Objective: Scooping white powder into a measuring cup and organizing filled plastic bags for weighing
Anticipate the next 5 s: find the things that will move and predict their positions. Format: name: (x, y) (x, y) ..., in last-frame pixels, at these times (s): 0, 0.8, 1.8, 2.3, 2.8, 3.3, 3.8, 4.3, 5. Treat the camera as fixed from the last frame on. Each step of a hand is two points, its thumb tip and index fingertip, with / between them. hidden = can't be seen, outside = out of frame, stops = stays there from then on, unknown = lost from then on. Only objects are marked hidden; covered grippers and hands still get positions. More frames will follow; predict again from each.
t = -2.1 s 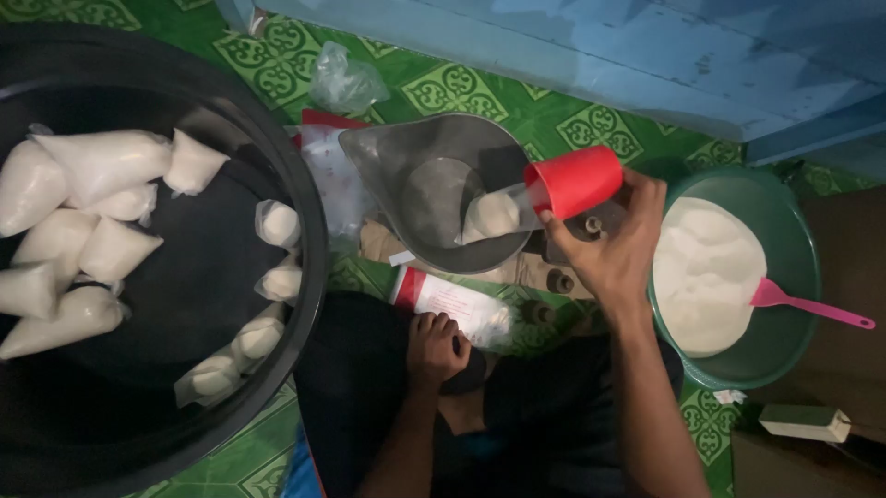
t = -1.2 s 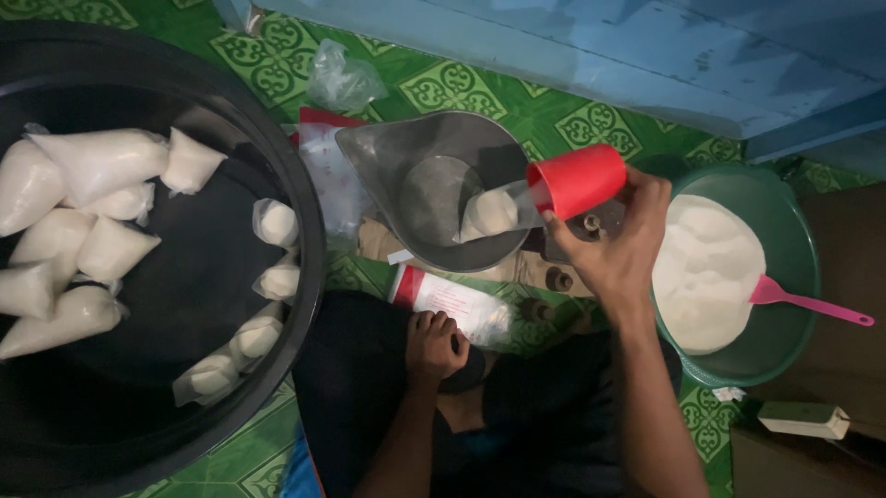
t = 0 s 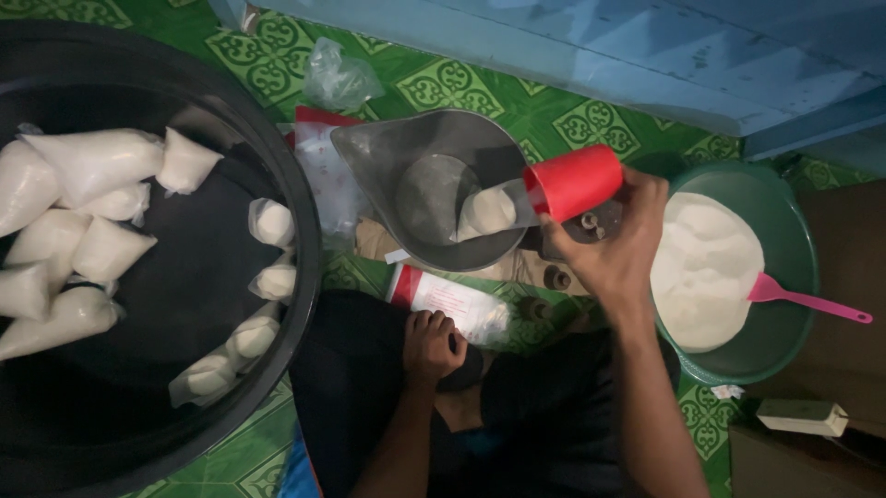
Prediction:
right hand: (543, 221)/(619, 173) (534, 220)/(610, 170) (540, 223)/(617, 171) (536, 219)/(612, 168) (532, 218)/(609, 167) (535, 216)/(610, 166) (533, 219)/(609, 168) (534, 218)/(609, 171) (574, 202)/(601, 189)

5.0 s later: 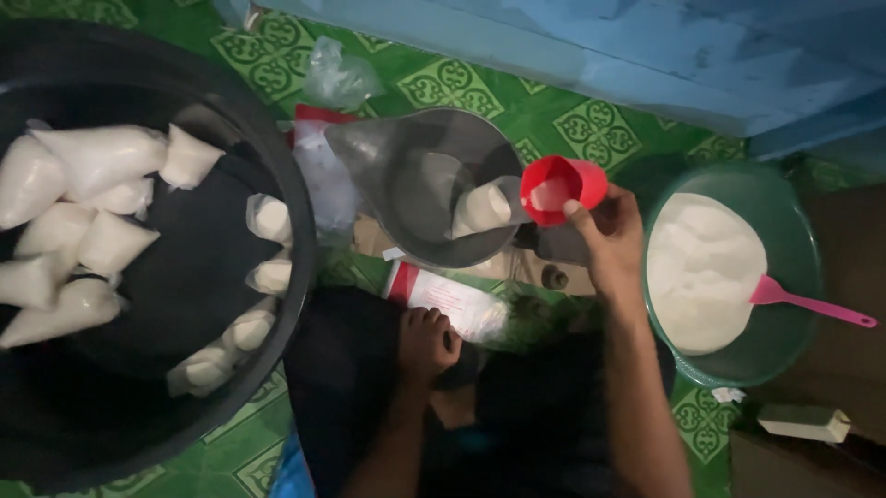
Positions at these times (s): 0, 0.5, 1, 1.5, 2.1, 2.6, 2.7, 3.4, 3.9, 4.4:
red plastic cup: (562, 188) (597, 239) (601, 284) (593, 287) (609, 203) (564, 179) (562, 177) (554, 179) stops
left hand: (451, 328)/(444, 332) (453, 334)/(446, 335) (475, 402)/(473, 396) (451, 491)/(454, 469) (456, 339)/(446, 335) stops
right hand: (564, 201)/(594, 188) (608, 254)/(627, 236) (612, 299)/(623, 278) (597, 301)/(616, 288) (586, 230)/(654, 199) (530, 217)/(606, 171) (530, 216)/(604, 170) (524, 215)/(597, 168) stops

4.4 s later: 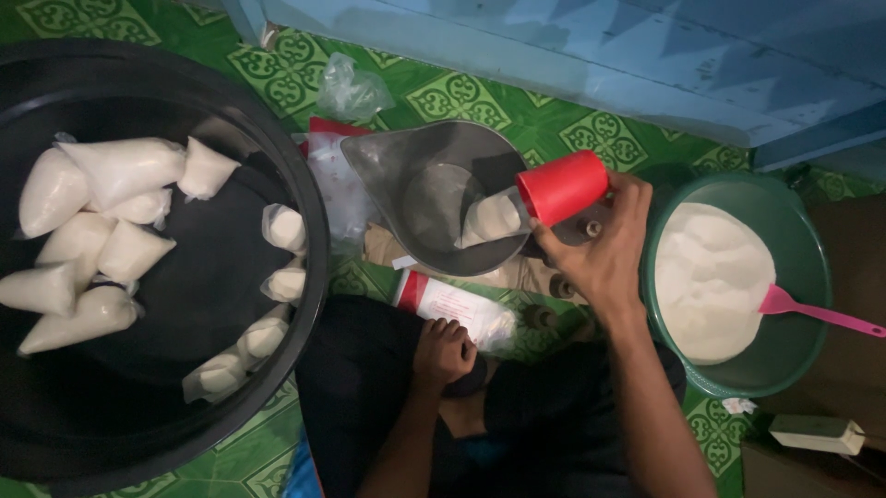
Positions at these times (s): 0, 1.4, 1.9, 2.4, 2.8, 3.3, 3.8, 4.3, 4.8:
red plastic cup: (563, 188) (565, 187) (579, 189) (590, 188) (573, 189) (566, 189) (564, 188) (566, 188) (572, 189)
right hand: (534, 224)/(603, 173) (534, 222)/(604, 173) (566, 209)/(615, 184) (577, 211)/(632, 184) (544, 223)/(614, 180) (535, 223)/(607, 176) (530, 225)/(603, 177) (530, 224)/(603, 178) (545, 218)/(613, 181)

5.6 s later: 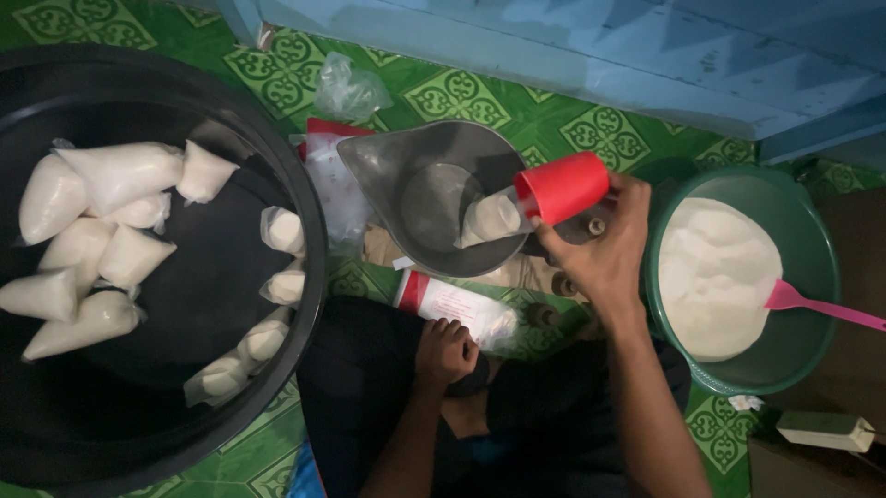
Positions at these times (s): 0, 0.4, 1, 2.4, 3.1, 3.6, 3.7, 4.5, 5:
red plastic cup: (562, 188) (563, 188) (571, 187) (563, 188) (581, 186) (572, 189) (567, 190) (562, 189) (573, 189)
right hand: (532, 225)/(603, 177) (532, 221)/(606, 177) (553, 212)/(612, 184) (533, 222)/(605, 177) (573, 203)/(616, 183) (546, 220)/(614, 183) (537, 223)/(608, 181) (531, 223)/(602, 179) (556, 210)/(609, 184)

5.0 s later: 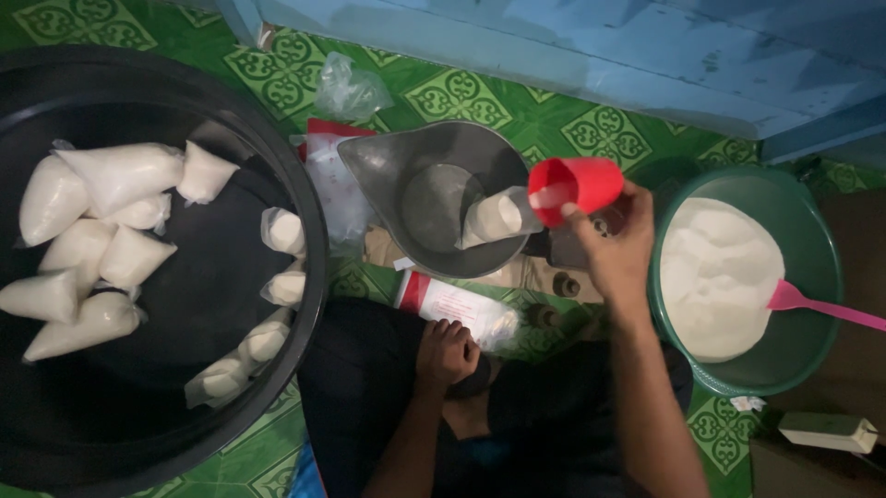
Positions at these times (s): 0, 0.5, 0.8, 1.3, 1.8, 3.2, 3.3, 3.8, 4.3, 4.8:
right hand: (557, 211)/(610, 185) (549, 221)/(616, 188) (532, 226)/(605, 183) (542, 219)/(608, 188) (572, 209)/(620, 187) (558, 215)/(614, 188) (565, 211)/(619, 187) (536, 227)/(606, 187) (533, 223)/(605, 183) (574, 206)/(618, 185)

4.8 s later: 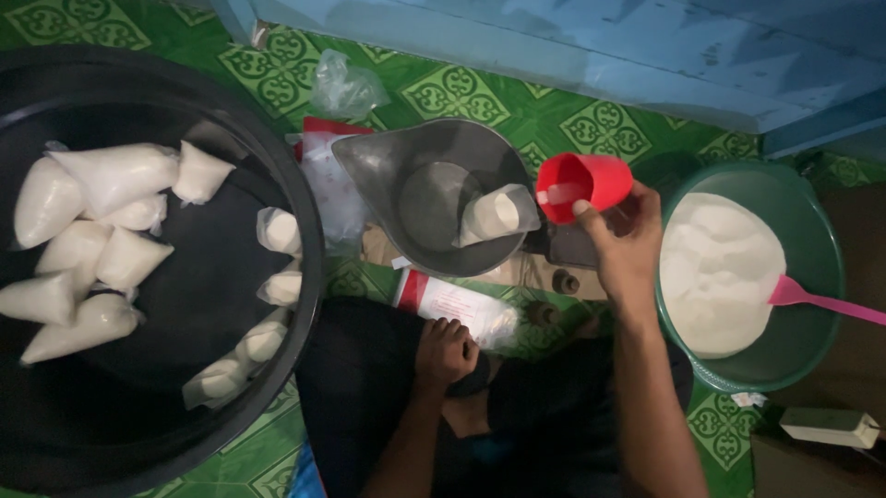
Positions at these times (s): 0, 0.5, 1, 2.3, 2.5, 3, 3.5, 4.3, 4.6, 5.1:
red plastic cup: (583, 187) (589, 197) (736, 259) (703, 283) stops
small open plastic bag of white powder: (496, 214) (496, 214) (496, 214) (496, 214) (496, 214) (496, 214) (498, 207) (498, 206) (495, 208) (455, 301)
left hand: (468, 337)/(463, 342) (468, 339)/(462, 344) (466, 343)/(462, 342) (461, 341)/(465, 335) (472, 339)/(472, 341) (528, 318)/(532, 314) (516, 229)/(515, 213) (502, 229)/(496, 230) (486, 230)/(484, 227) (491, 396)/(418, 268)
right hand: (572, 204)/(616, 182) (607, 204)/(618, 196) (772, 269)/(756, 265) (743, 299)/(773, 296) (731, 298)/(767, 289) (621, 231)/(631, 207) (522, 193)/(522, 173) (522, 187)/(515, 181) (521, 188)/(513, 181) (485, 311)/(481, 306)

